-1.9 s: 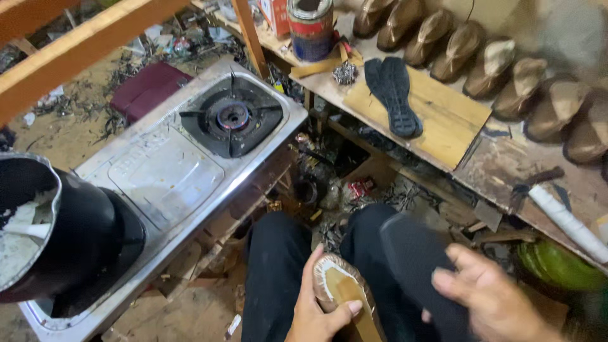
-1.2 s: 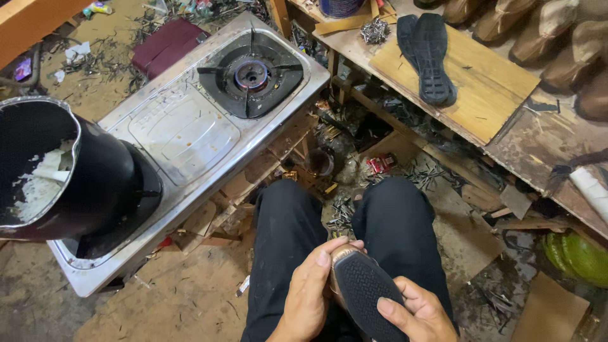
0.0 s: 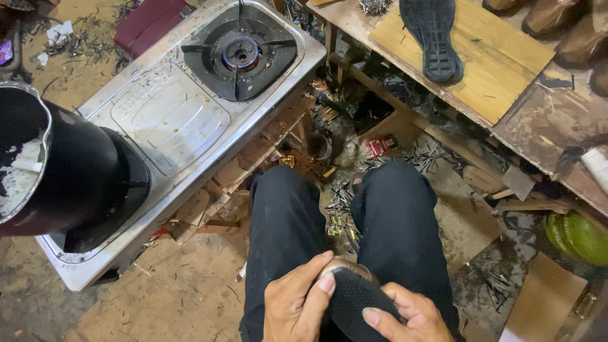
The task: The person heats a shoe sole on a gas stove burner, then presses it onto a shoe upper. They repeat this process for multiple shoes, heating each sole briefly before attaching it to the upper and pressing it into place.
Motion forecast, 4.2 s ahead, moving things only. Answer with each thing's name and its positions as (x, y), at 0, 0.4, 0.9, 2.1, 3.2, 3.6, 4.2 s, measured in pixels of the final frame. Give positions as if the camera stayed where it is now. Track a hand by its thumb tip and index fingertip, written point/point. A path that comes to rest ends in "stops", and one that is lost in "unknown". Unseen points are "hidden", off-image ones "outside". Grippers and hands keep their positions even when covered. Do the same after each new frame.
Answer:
bronze shoe upper on wooden last: (350, 269) (336, 285) (334, 292) (329, 304) (341, 247) (349, 210) (356, 197)
black rubber shoe sole: (363, 309) (341, 318) (331, 324) (324, 327) (357, 283) (350, 256) (359, 230)
left hand: (326, 281)/(328, 256) (308, 286)/(313, 271) (314, 302)/(314, 287) (308, 313)/(307, 297) (339, 295)/(332, 263) (341, 231)/(336, 217) (347, 204)/(340, 197)
right hand: (369, 316)/(365, 304) (350, 328)/(350, 319) (341, 330)/(340, 318) (355, 328)/(362, 328) (369, 253)/(374, 231) (361, 244)/(367, 230) (367, 228)/(375, 219)

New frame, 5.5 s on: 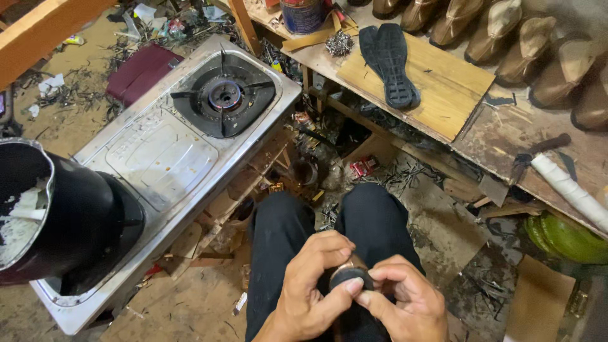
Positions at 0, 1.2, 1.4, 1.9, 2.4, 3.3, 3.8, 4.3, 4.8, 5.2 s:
bronze shoe upper on wooden last: (351, 264) (345, 307) (345, 310) (344, 290) (330, 306) outside outside outside (360, 303) (352, 296)
black rubber shoe sole: (351, 290) (347, 325) (340, 325) (341, 313) (328, 334) outside outside outside (329, 297) (321, 288)
left hand: (357, 286)/(346, 257) (358, 336)/(354, 303) (359, 329)/(351, 309) (334, 320)/(327, 292) (318, 338)/(313, 317) outside/(361, 317) outside/(363, 331) outside/(367, 336) (319, 299)/(323, 237) (340, 270)/(307, 209)
right hand: (363, 294)/(371, 276) (357, 335)/(372, 322) (353, 335)/(366, 324) (356, 328)/(364, 308) (346, 340)/(349, 338) outside/(383, 315) outside outside (392, 326)/(358, 277) (375, 333)/(358, 284)

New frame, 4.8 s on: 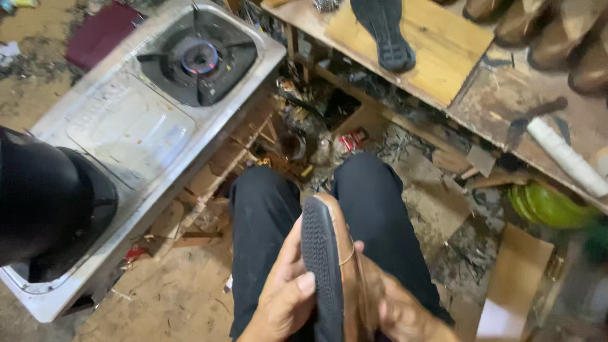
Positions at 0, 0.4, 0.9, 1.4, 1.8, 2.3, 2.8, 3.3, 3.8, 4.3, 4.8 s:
bronze shoe upper on wooden last: (353, 280) (345, 273) (348, 278) (328, 291) (335, 295) (337, 264) (337, 251) (338, 227) (360, 298) (374, 331) (398, 330)
black rubber shoe sole: (321, 276) (313, 267) (319, 274) (342, 276) (355, 281) (354, 255) (354, 245) (350, 218) (374, 291) hidden hidden
hammer with white wrapped handle: (556, 147) (556, 147) (556, 147) (547, 138) (436, 299) (410, 264) (399, 218) (420, 249) (457, 317) (476, 337) (466, 336)
left hand: (312, 280)/(314, 214) (334, 248)/(296, 185) (293, 236)/(304, 183) (297, 220)/(320, 209) (313, 211)/(328, 211) (334, 197)/(342, 204) (362, 222)/(341, 203) (361, 237)/(344, 194) (371, 304)/(369, 266) (380, 324)/(386, 309) (400, 315)/(415, 276)
right hand: (386, 301)/(350, 253) (368, 308)/(349, 260) (364, 303)/(347, 259) (538, 147)/(552, 129) (424, 263)/(412, 239) (382, 254)/(380, 248) (369, 212)/(364, 213) (396, 243)/(384, 225) (423, 334)/(399, 301) outside/(416, 325) (434, 330)/(428, 281)

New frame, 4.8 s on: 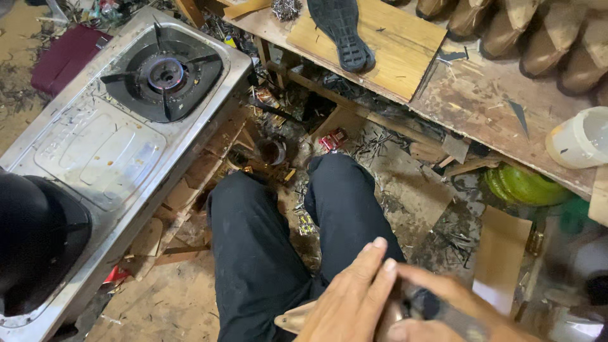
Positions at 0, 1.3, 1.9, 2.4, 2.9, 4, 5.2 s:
bronze shoe upper on wooden last: (380, 321) (309, 242) (314, 242) (316, 251) (311, 254) (311, 236) (294, 308)
black rubber shoe sole: hidden (327, 239) (334, 237) (340, 245) (334, 246) (334, 230) (326, 303)
hammer with white wrapped handle: (447, 318) (365, 280) (346, 220) (355, 222) (364, 213) (356, 174) (397, 274)
left hand: (382, 306)/(391, 266) (304, 253)/(324, 244) (303, 260)/(337, 253) (291, 249)/(300, 220) (312, 211)/(306, 204) (321, 223)/(310, 211) (293, 312)/(294, 298)
right hand: (419, 317)/(410, 270) (364, 291)/(372, 275) (360, 244)/(361, 239) (381, 239)/(366, 235) (373, 244)/(365, 240) (368, 217)/(360, 220) (384, 281)/(370, 258)

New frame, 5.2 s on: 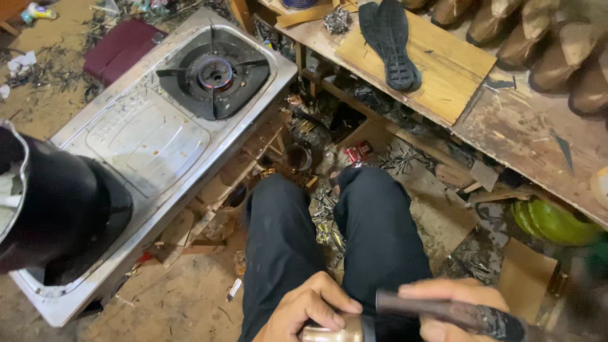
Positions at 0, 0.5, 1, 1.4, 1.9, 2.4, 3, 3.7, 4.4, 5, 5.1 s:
bronze shoe upper on wooden last: (334, 331) (351, 307) (337, 266) (335, 264) (339, 269) (344, 263) (323, 218) (332, 199) (347, 199) stops
black rubber shoe sole: (369, 330) (395, 315) (357, 263) (357, 263) (362, 267) (370, 266) (335, 236) (340, 215) (357, 217) stops
hammer with white wrapped handle: (465, 318) (422, 316) (440, 320) (434, 318) (428, 297) (422, 297) (381, 301) (385, 243) (439, 246) (445, 265) (407, 233)
left hand: (336, 335)/(334, 319) (283, 304)/(305, 290) (332, 268)/(352, 266) (344, 278)/(342, 259) (346, 288)/(340, 266) (353, 292)/(348, 255) (294, 252)/(287, 217) (298, 212)/(295, 203) (335, 233)/(338, 185) (331, 244)/(338, 188) (332, 244)/(338, 188)
right hand: (418, 312)/(402, 286) outside/(407, 296) (419, 311)/(404, 292) (397, 320)/(391, 313) (404, 281)/(397, 287) (398, 287)/(394, 285) (374, 316)/(370, 274) (381, 266)/(382, 235) (417, 268)/(423, 235) (411, 266)/(417, 234) (415, 254)/(426, 227)

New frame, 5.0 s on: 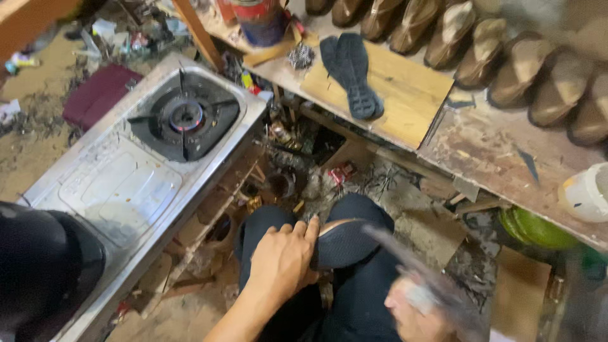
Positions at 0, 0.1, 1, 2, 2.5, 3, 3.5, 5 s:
bronze shoe upper on wooden last: (328, 228) (327, 227) (326, 224) (312, 222) (315, 246) (317, 253) (327, 226) (323, 273)
black rubber shoe sole: (333, 247) (333, 247) (332, 242) (318, 237) (318, 231) (319, 238) (334, 245) (309, 252)
hammer with white wrapped handle: (423, 290) (387, 257) (393, 302) (312, 271) (378, 275) (424, 305) (405, 268) (514, 171)
left hand: (310, 276)/(313, 219) (311, 277)/(312, 219) (313, 274)/(314, 214) (288, 269)/(265, 228) (292, 262)/(265, 225) (294, 272)/(267, 232) (307, 251)/(315, 214) (334, 300)/(315, 233)
right hand: (391, 294)/(394, 260) (397, 278)/(404, 249) (378, 303)/(381, 281) (322, 299)/(316, 270) (359, 312)/(353, 277) (383, 314)/(379, 282) (395, 296)/(401, 268) (506, 192)/(525, 170)

